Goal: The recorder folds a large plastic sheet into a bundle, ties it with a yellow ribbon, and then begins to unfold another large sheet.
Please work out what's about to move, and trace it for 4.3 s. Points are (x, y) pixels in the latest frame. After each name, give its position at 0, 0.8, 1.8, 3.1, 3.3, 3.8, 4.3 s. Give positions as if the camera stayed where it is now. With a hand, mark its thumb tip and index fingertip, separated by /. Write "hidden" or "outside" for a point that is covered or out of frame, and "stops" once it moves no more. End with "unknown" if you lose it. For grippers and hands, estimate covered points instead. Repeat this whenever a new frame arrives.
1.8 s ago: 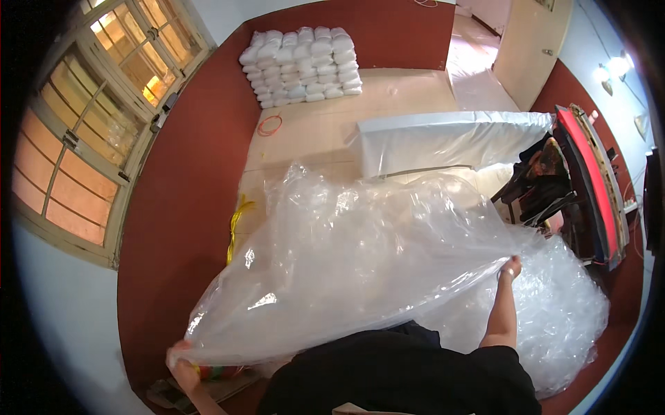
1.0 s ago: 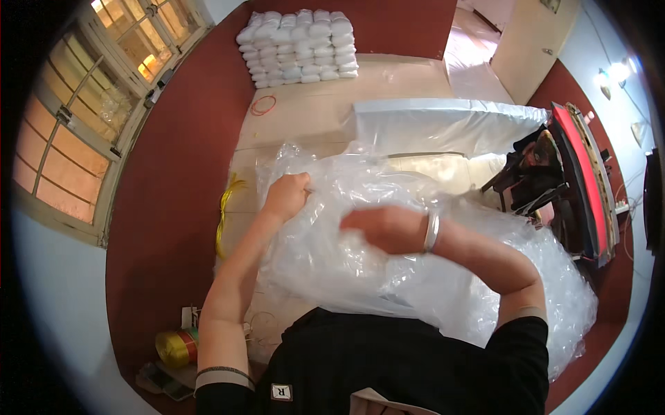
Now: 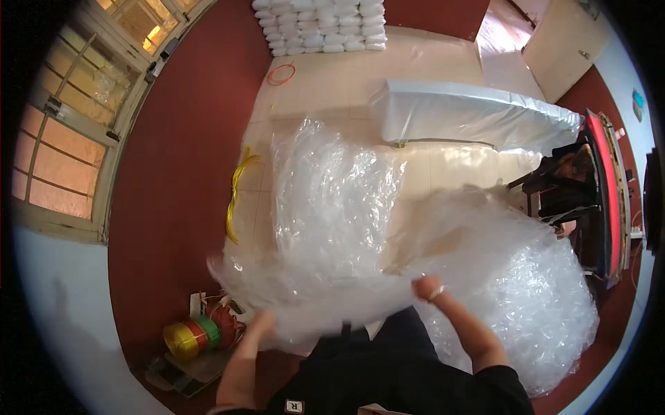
large clear plastic sheet: (327, 299) (336, 186) (369, 184) stops
large clear plastic sheet: (457, 233) (457, 233) (447, 229) (544, 221) (560, 257) (530, 330) (503, 300)
left hand: (275, 318)/(274, 315) (280, 251)/(281, 240) (365, 285)/(362, 281) (344, 298)/(348, 288) (358, 282)/(360, 272) (499, 270)/(499, 269) (465, 333)/(469, 330)
right hand: (416, 287)/(416, 288) (383, 265)/(383, 257) (416, 244)/(415, 245) (600, 214)/(597, 209) (631, 294)/(631, 291) (503, 396)/(508, 379) (501, 280)/(506, 275)

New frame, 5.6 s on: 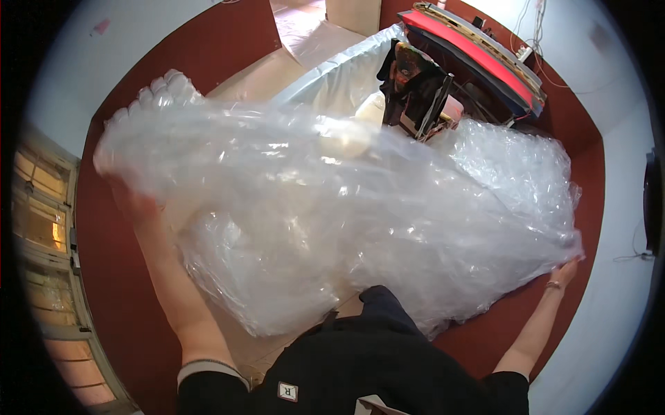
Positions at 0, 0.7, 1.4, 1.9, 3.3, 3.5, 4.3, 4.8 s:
large clear plastic sheet: (348, 197) (361, 233) (248, 282) (268, 275) (310, 317) (269, 283) (191, 290) (274, 327)
left hand: (156, 182)/(155, 174) (331, 272)/(333, 263) unknown
right hand: (575, 254)/(570, 249) (373, 268)/(355, 263) (337, 146)/(331, 125) (441, 224)/(441, 225) (281, 152)/(274, 148) (210, 258)/(200, 267) (268, 236)/(241, 212) (307, 249)/(307, 249)

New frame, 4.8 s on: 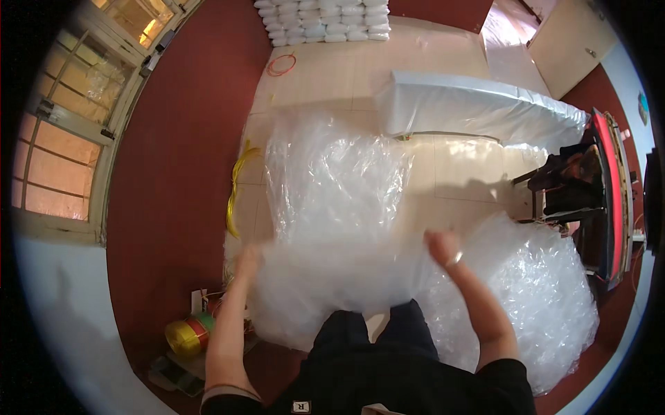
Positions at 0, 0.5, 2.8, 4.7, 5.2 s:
large clear plastic sheet: (338, 285) (315, 179) (331, 179) stops
large clear plastic sheet: hidden hidden (488, 246) (466, 282) (480, 297)
left hand: (249, 254)/(248, 257) (257, 233)/(261, 226) (350, 237)/(346, 238) (352, 215)/(351, 219) (436, 311)/(443, 302)
right hand: (430, 243)/(428, 242) (420, 250)/(418, 242) (565, 244)/(557, 245) (487, 365)/(484, 363) (456, 306)/(447, 289)

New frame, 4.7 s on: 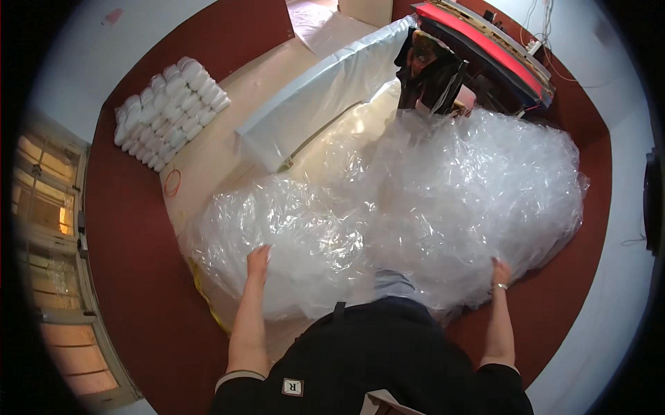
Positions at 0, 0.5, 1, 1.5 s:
large clear plastic sheet: (384, 223) (376, 225) (383, 217) (288, 264)
left hand: (258, 250)/(261, 253) (345, 264)/(345, 254) (302, 275)/(304, 265) unknown
right hand: (487, 259)/(485, 260) (363, 248)/(347, 243) (341, 258)/(329, 251) (373, 153)/(370, 135)

